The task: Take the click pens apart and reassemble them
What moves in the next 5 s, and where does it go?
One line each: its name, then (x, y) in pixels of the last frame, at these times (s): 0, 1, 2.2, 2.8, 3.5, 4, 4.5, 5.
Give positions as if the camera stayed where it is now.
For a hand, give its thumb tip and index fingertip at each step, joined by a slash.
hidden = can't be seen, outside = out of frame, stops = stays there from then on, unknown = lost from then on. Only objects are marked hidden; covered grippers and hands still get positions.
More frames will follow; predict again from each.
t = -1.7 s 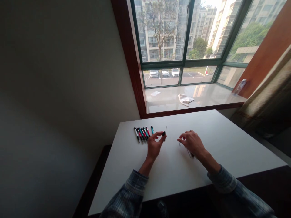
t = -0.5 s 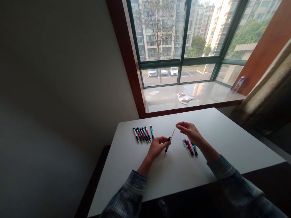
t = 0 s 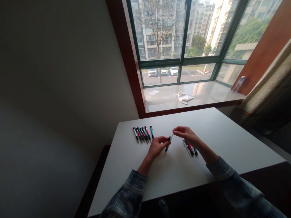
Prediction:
white pen barrel: (167, 147) (169, 146) (159, 135) (159, 135) (163, 137) stops
black pen grip section: (169, 139) (171, 130) (177, 127) (176, 126) (172, 132) stops
thin ink refill: (172, 136) (172, 135) (167, 131) (167, 132) (166, 135) hidden hidden hidden
left hand: (172, 142)/(172, 141) (173, 142)/(171, 141) (161, 135)/(162, 134) (161, 136)/(162, 134) (166, 137)/(166, 137) stops
right hand: (173, 133)/(173, 133) (173, 130)/(173, 129) (178, 128)/(176, 126) (178, 128)/(176, 126) (173, 133)/(172, 133) (174, 135)/(173, 134) (173, 135)/(174, 135) (173, 135)/(175, 137)

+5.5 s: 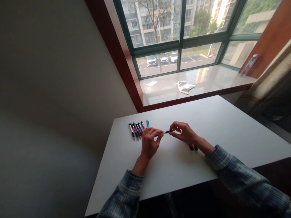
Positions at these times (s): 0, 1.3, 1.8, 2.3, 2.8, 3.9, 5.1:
white pen barrel: (159, 134) (157, 133) (155, 133) (149, 125) stops
black pen grip section: (169, 131) (168, 131) (165, 135) (153, 132) (151, 132) (151, 132) hidden
black pen grip section: hidden hidden hidden hidden hidden (167, 135) (160, 132)
left hand: (163, 134)/(164, 134) (161, 132)/(160, 130) (145, 127)/(145, 122) (140, 128)/(142, 126) (143, 128)/(146, 126) (169, 137)/(167, 132) (164, 133)/(164, 132)
right hand: (169, 134)/(171, 130) (169, 131)/(171, 133) (168, 137)/(165, 134) (153, 131)/(153, 129) (171, 135)/(166, 129) (167, 144)/(161, 134) (168, 132)/(167, 130)

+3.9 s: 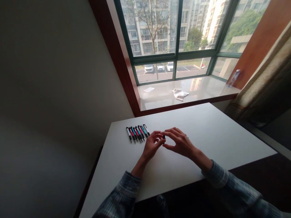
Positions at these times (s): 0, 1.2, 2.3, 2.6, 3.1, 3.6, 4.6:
red pen barrel: (184, 143) (184, 143) (184, 143) (184, 143) (184, 143) (183, 141) (162, 142)
black pen grip section: (164, 137) (157, 135) (159, 136) (160, 136) (158, 132) stops
left hand: (165, 139)/(164, 135) (161, 135)/(160, 134) (162, 137)/(163, 136) (163, 137)/(162, 136) (158, 132)/(157, 130) (163, 136)/(160, 132) (163, 137)/(162, 133)
right hand: (163, 145)/(158, 135) (165, 135)/(163, 132) (164, 136)/(165, 136) (164, 135)/(167, 138) (185, 148)/(177, 131) (184, 149)/(175, 131) (181, 143)/(181, 142)

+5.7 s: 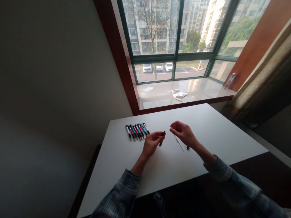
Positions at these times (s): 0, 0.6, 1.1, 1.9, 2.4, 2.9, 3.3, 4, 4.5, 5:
red pen barrel: (162, 140) (162, 140) (162, 139) (162, 138) (161, 138) (159, 136) (157, 135) (162, 139) (161, 136) (160, 139)
black pen grip section: (163, 134) (163, 134) (162, 134) (161, 133) (161, 134) (159, 131) (157, 131) (162, 134) (160, 133) (158, 132)
thin ink refill: (179, 143) (179, 143) (179, 143) (177, 139) (174, 138) (171, 162) (167, 143) (172, 125) (162, 131) (158, 125)
small metal spring: hidden (166, 132) (169, 140) (174, 156) (174, 156) (174, 156) (174, 156) (174, 156) (174, 156) (171, 129)
left hand: (166, 137)/(165, 133) (166, 137)/(166, 133) (166, 137)/(165, 134) (165, 136)/(164, 132) (165, 136)/(164, 133) (162, 134)/(161, 131) (160, 133)/(159, 130) (165, 137)/(164, 134) (163, 136)/(161, 133) (162, 136)/(161, 133)
right hand: (169, 130)/(170, 128) (167, 133)/(166, 131) (174, 130)/(173, 131) (181, 140)/(182, 142) (179, 140)/(179, 142) (177, 165)/(172, 163) (172, 145)/(171, 146) (170, 128)/(171, 128) (171, 132)/(171, 130) (171, 128)/(171, 128)

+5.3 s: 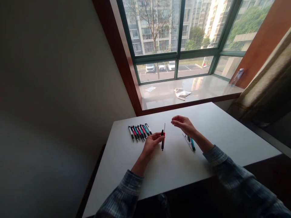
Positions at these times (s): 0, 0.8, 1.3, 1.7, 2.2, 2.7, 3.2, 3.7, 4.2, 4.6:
red pen barrel: (163, 142) (165, 142) (165, 142) (166, 142) (153, 133) (154, 133) (156, 134) (157, 135) stops
black pen grip section: (162, 133) (165, 135) (166, 134) (168, 129) (173, 121) (171, 125) (166, 129) (165, 131) stops
thin ink refill: (165, 128) (169, 129) (169, 131) (169, 133) (161, 128) (162, 129) (162, 131) hidden hidden hidden
small metal spring: (171, 122) (175, 116) (174, 121) hidden hidden hidden hidden hidden hidden hidden
left hand: (166, 137)/(165, 135) (169, 139)/(168, 136) (169, 139)/(169, 136) (169, 139)/(168, 135) (155, 132)/(156, 131) (156, 133)/(158, 132) (158, 134)/(159, 133) (160, 135)/(162, 134) stops
right hand: (172, 122)/(172, 120) (172, 124)/(171, 121) (169, 132)/(167, 128) (171, 129)/(170, 128) (175, 121)/(170, 120) (172, 126)/(172, 125) (170, 129)/(167, 128) (169, 132)/(168, 130) (169, 132)/(167, 130) (168, 133)/(169, 133)

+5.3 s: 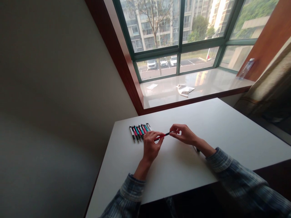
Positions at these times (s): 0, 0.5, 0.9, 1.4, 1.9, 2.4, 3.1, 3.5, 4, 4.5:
red pen barrel: (160, 137) (159, 137) (160, 137) (160, 131) (152, 129) (148, 127) stops
black pen grip section: (168, 134) (168, 134) (168, 135) (167, 135) hidden hidden hidden hidden (153, 134) (153, 134)
black pen grip section: hidden hidden hidden hidden (192, 139) (192, 139) (192, 139) (193, 135) (170, 141) (168, 138)
left hand: (164, 137)/(165, 136) (164, 137)/(165, 136) (164, 137)/(165, 136) (155, 134)/(154, 126) (152, 133)/(152, 128) (155, 134)/(157, 129) (156, 134)/(159, 131) (157, 135)/(159, 131) (172, 142)/(172, 141) (168, 139)/(168, 136)
right hand: (170, 134)/(171, 134) (170, 134)/(171, 133) (170, 135)/(171, 133) (169, 134)/(168, 136) (154, 133)/(154, 135) (185, 136)/(180, 127) (195, 142)/(189, 133) (193, 140)/(188, 131) (173, 149)/(167, 135) (189, 134)/(188, 135)

